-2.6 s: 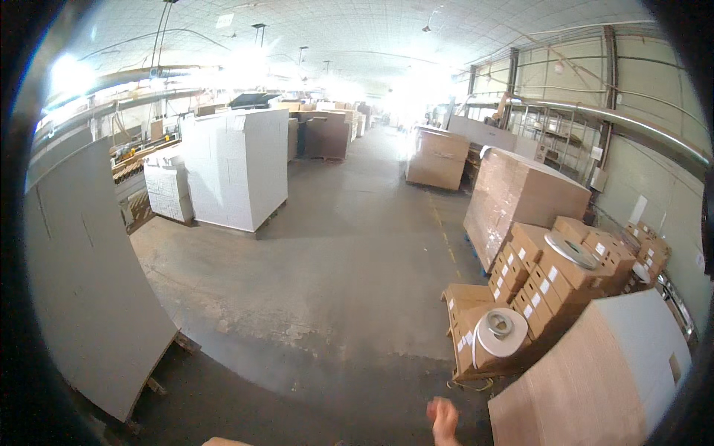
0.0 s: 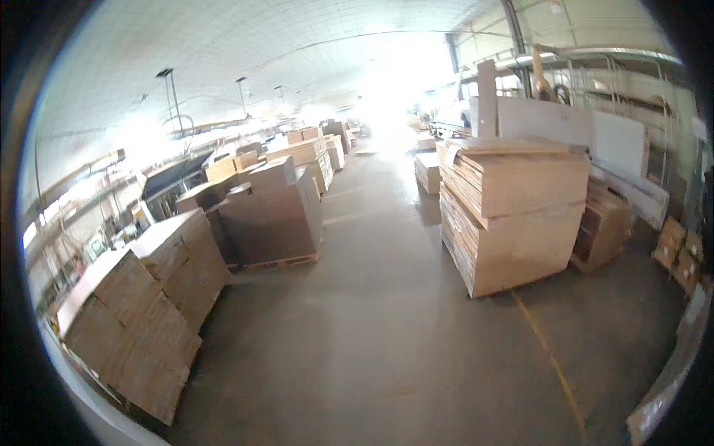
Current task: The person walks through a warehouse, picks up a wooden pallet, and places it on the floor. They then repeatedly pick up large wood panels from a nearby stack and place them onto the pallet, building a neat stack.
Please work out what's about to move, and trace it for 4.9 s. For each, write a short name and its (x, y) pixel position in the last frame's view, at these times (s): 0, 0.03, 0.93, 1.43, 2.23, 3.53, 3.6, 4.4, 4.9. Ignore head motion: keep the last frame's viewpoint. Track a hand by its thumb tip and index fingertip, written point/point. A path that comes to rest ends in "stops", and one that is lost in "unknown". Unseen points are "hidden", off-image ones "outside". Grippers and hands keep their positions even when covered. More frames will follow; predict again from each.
left hand: outside outside (358, 294)/(358, 297) (361, 255)/(362, 258) (363, 219)/(361, 222) (374, 180)/(373, 182) (376, 176)/(375, 177) (374, 171)/(373, 173) (378, 155)/(378, 156)
right hand: outside (449, 434)/(454, 434) (426, 302)/(428, 308) (403, 223)/(406, 227) (395, 183)/(397, 185) (399, 174)/(401, 176) (400, 175)/(401, 177) (395, 155)/(396, 156) (396, 164)/(397, 166)

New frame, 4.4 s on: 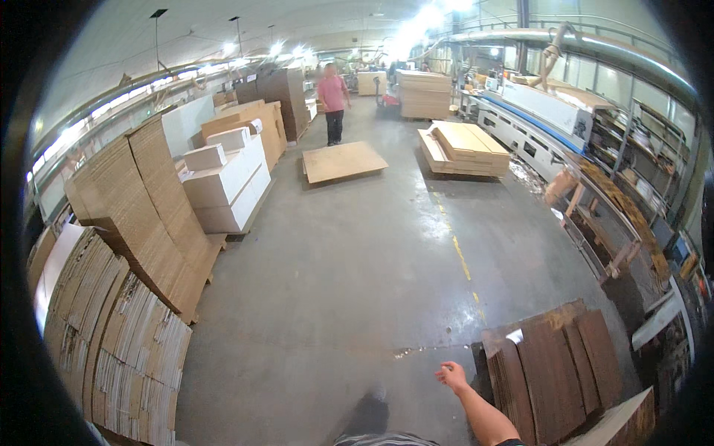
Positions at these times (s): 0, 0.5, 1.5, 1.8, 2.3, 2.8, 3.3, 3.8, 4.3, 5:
large tan wood panel: (343, 162) (343, 162) (343, 162) (343, 162) (343, 162) (350, 190) (355, 192) (361, 195) (351, 190) (351, 191)
slatted wooden pallet: hidden hidden (305, 167) (305, 167) (305, 167) (318, 175) (321, 175) (324, 176) (307, 192) (309, 199)
left hand: outside (349, 300)/(349, 298) (299, 215)/(299, 215) (283, 207)/(282, 208) (281, 185)/(276, 189) (283, 177)/(280, 179) unknown
right hand: (442, 371)/(441, 369) (429, 378)/(431, 381) (357, 242)/(359, 246) (336, 204)/(337, 207) (321, 193)/(322, 197) (341, 215)/(338, 227) (346, 218)/(344, 229) (353, 229)/(351, 242) (336, 221)/(334, 232) (337, 214)/(337, 223)

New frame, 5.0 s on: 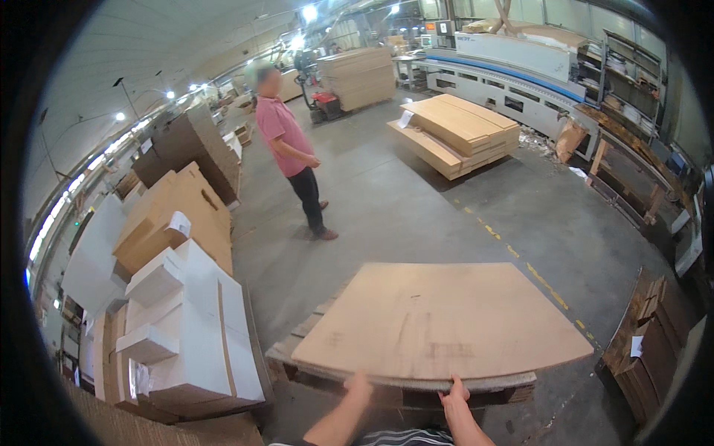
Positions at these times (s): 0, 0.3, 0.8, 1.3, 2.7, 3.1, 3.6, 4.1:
large tan wood panel: (438, 316) (447, 292) (447, 239) (442, 216) (476, 189) (461, 180) (449, 171) (456, 167)
slatted wooden pallet: (402, 389) (402, 347) (406, 289) (412, 241) (419, 224) (422, 221) (418, 217) (405, 223)
left hand: (363, 367)/(355, 376) (351, 318)/(346, 324) (351, 255)/(350, 263) (361, 208)/(363, 217) (396, 171)/(400, 159) (399, 160)/(403, 155) (399, 153)/(403, 146) (448, 124)/(446, 110)
right hand: (453, 375)/(455, 381) (454, 324)/(451, 331) (461, 257)/(455, 267) (466, 196)/(461, 213) (527, 187)/(533, 183) (521, 160)/(525, 153) (503, 146)/(508, 140) (496, 142)/(496, 135)

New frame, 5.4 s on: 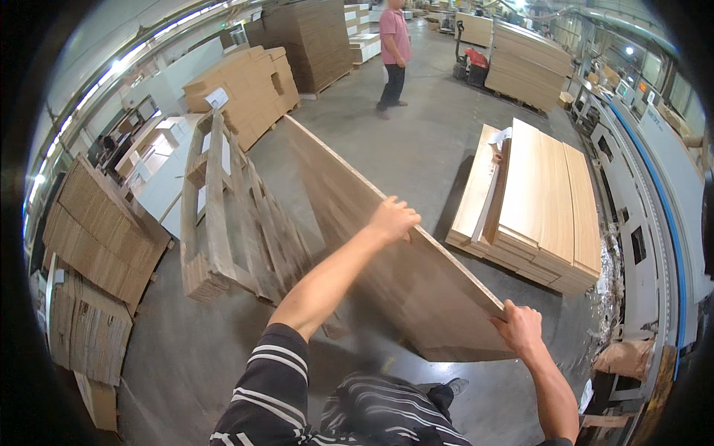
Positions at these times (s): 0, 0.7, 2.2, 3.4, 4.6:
large tan wood panel: (390, 273) (519, 311) (559, 223) (530, 209) (534, 224)
left hand: (406, 239)/(409, 223) (497, 279)/(502, 272) (546, 178)/(553, 162) (446, 392)/(439, 392) (271, 413)/(267, 410)
right hand: (493, 319)/(509, 316) (615, 343)/(624, 341) (634, 230)/(639, 220) (598, 194)/(601, 175) (234, 183)/(239, 162)

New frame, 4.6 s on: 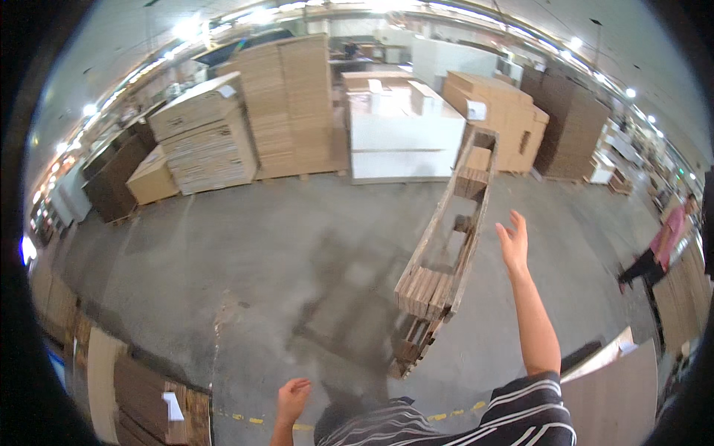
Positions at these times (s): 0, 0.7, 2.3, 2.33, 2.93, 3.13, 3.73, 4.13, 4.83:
slatted wooden pallet: (446, 251) (476, 269) (336, 311) (334, 315) (346, 427) outside outside outside outside
left hand: (309, 387)/(307, 381) (344, 216)/(349, 212) (303, 207)/(314, 218) (301, 212)/(312, 223) (308, 347)/(321, 365) (311, 392)/(326, 409) outside outside outside
right hand: (499, 227)/(513, 213) (491, 233)/(501, 245) (245, 302)/(260, 307) (240, 308)/(256, 313) (232, 430)/(250, 440) outside outside outside outside

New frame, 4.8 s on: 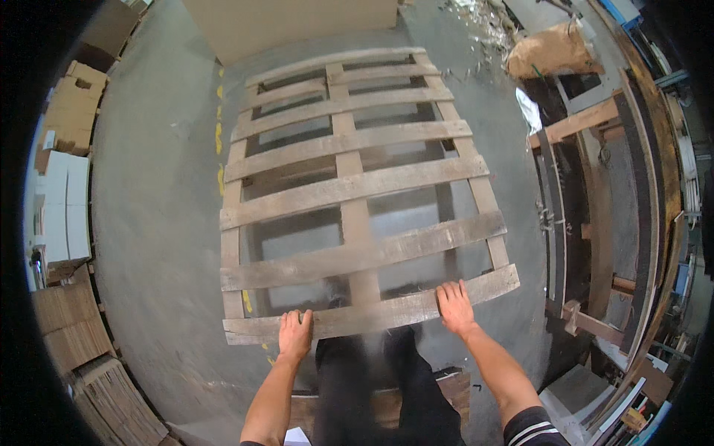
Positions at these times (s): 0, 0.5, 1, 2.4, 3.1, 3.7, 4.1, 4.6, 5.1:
large tan wood panel: (299, 21) (299, 21) (299, 21) (299, 21) (299, 21) (299, 21) (299, 21) outside outside
slatted wooden pallet: (351, 178) (354, 199) (357, 201) (359, 169) stops
left hand: (306, 331)/(310, 311) (317, 336)/(321, 318) (324, 344)/(323, 324) (211, 375)/(207, 366) (133, 297)/(134, 291) (120, 183)/(123, 177) (126, 67)/(131, 56) unknown
right hand: (446, 309)/(440, 287) (442, 316)/(432, 296) (438, 302)/(429, 287) (327, 370)/(332, 363) (222, 280)/(230, 278) (189, 275)/(198, 274) (183, 219)/(190, 222) (204, 112)/(216, 107) (198, 50)/(207, 50)

